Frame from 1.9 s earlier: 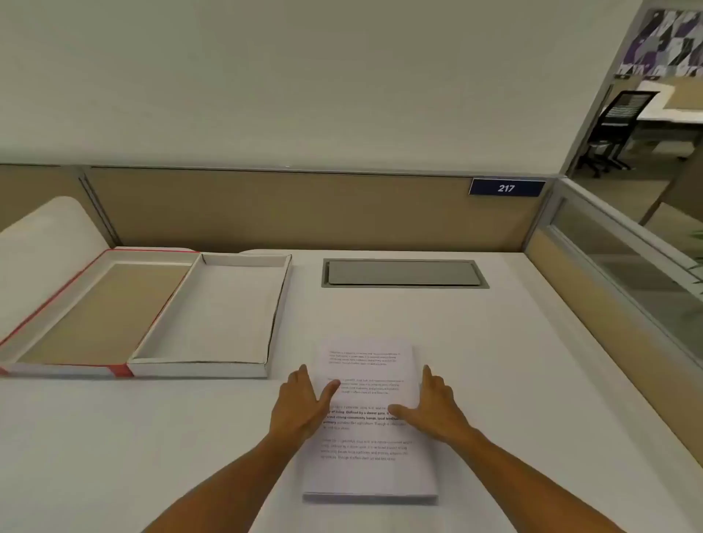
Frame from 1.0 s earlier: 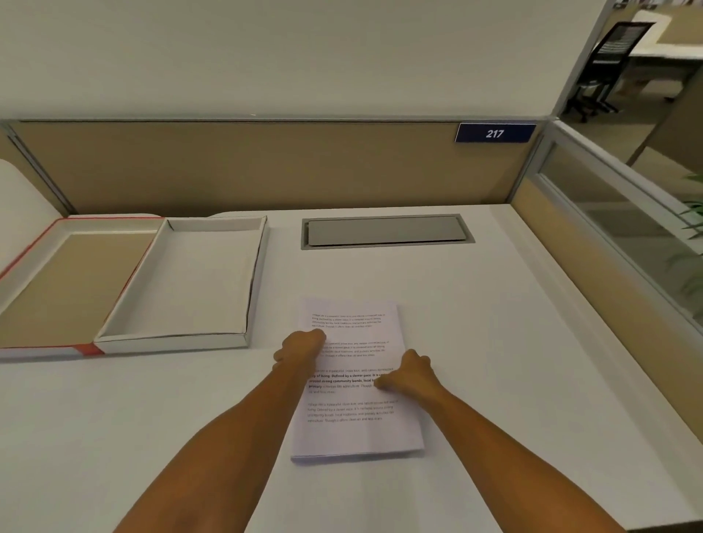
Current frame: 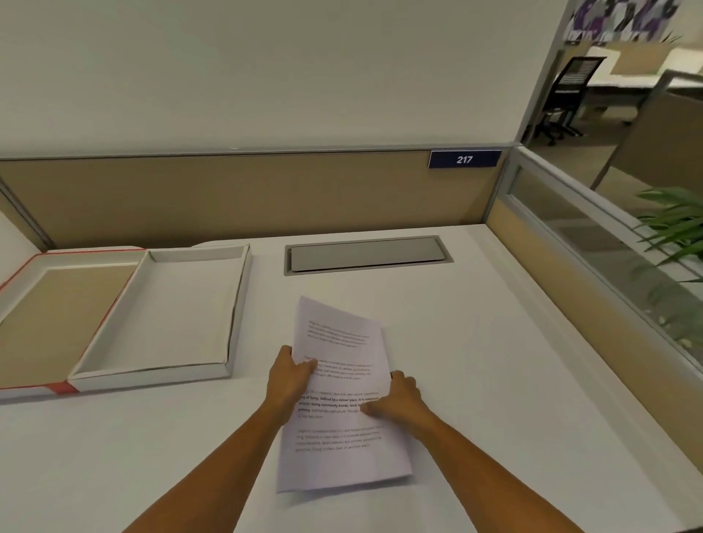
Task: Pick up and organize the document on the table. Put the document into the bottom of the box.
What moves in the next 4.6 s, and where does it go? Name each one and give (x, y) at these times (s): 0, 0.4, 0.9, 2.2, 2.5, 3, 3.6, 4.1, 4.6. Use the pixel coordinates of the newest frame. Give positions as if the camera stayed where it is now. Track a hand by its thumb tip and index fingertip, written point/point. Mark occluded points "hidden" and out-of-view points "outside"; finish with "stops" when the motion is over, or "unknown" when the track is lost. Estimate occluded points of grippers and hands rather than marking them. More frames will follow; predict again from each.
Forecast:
stack of printed paper: (343, 393) (350, 382) (351, 352) (354, 350) (357, 357) (357, 359) (330, 363) (264, 371) (182, 320)
left hand: (315, 360)/(305, 356) (319, 356)/(311, 333) (311, 356)/(294, 328) (322, 364)/(313, 345) (325, 368)/(313, 349) (324, 376)/(315, 357) (299, 361)/(280, 348) (223, 360)/(217, 356) (148, 309)/(139, 309)
right hand: (359, 406)/(386, 380) (386, 351)/(387, 339) (383, 339)/(379, 332) (376, 361)/(379, 339) (377, 368)/(382, 345) (379, 377)/(382, 357) (356, 358)/(356, 353) (297, 355)/(294, 356) (229, 306)/(218, 313)

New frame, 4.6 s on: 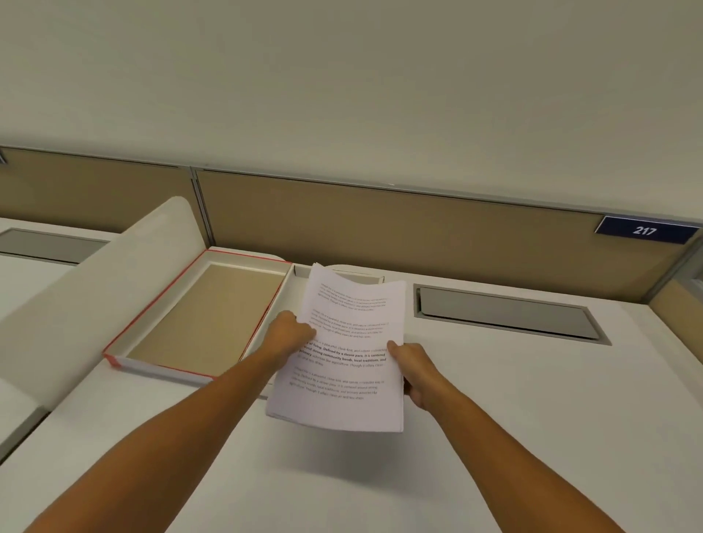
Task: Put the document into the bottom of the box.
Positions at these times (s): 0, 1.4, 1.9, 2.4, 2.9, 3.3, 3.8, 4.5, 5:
stack of printed paper: (345, 349) (317, 322) stops
left hand: (314, 330)/(303, 327) (292, 315)/(291, 316) (299, 303)/(288, 315) (301, 306)/(290, 318) (304, 352)/(296, 306) (296, 379)/(299, 322) (297, 378)/(298, 324) (299, 373)/(302, 319) (190, 332)/(150, 326)
right hand: (389, 346)/(379, 351) (353, 331)/(353, 334) (343, 328)/(373, 322) (343, 328)/(358, 327) (334, 307)/(351, 294) (325, 288)/(337, 281) (322, 291)/(340, 288) (328, 279)/(338, 271) (281, 287)/(285, 276)

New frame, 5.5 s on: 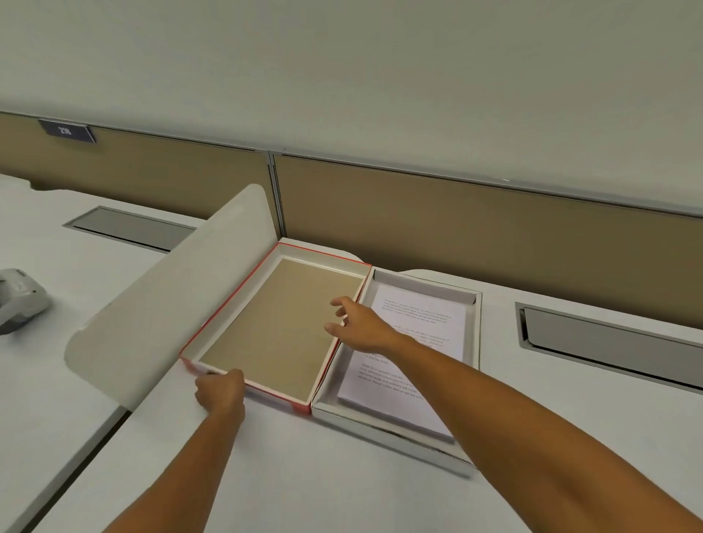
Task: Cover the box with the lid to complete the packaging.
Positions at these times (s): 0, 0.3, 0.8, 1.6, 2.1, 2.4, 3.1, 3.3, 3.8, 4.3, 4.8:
orange-edged box lid: (283, 323) (277, 323) (288, 303) (358, 315) (383, 319) (400, 320) (409, 341) (411, 343) (410, 346) (414, 352) (412, 353)
left hand: (241, 377)/(223, 378) (244, 363)/(209, 361) (280, 354)/(239, 335) (288, 340)/(292, 356) (325, 349)/(314, 365) (339, 346)/(317, 350) (349, 367)/(324, 364) (350, 369)/(325, 365) (353, 373)/(327, 365) (384, 358)/(353, 323) (406, 361)/(384, 319)
right hand: (324, 324)/(331, 302) (301, 327)/(313, 309) (276, 284)/(295, 282) (381, 305)/(371, 289) (439, 301)/(448, 314) (454, 334)/(469, 335) (467, 374)/(479, 370) (467, 375)/(477, 373) (469, 386)/(481, 376) (470, 387)/(478, 375) (419, 359)/(447, 330)

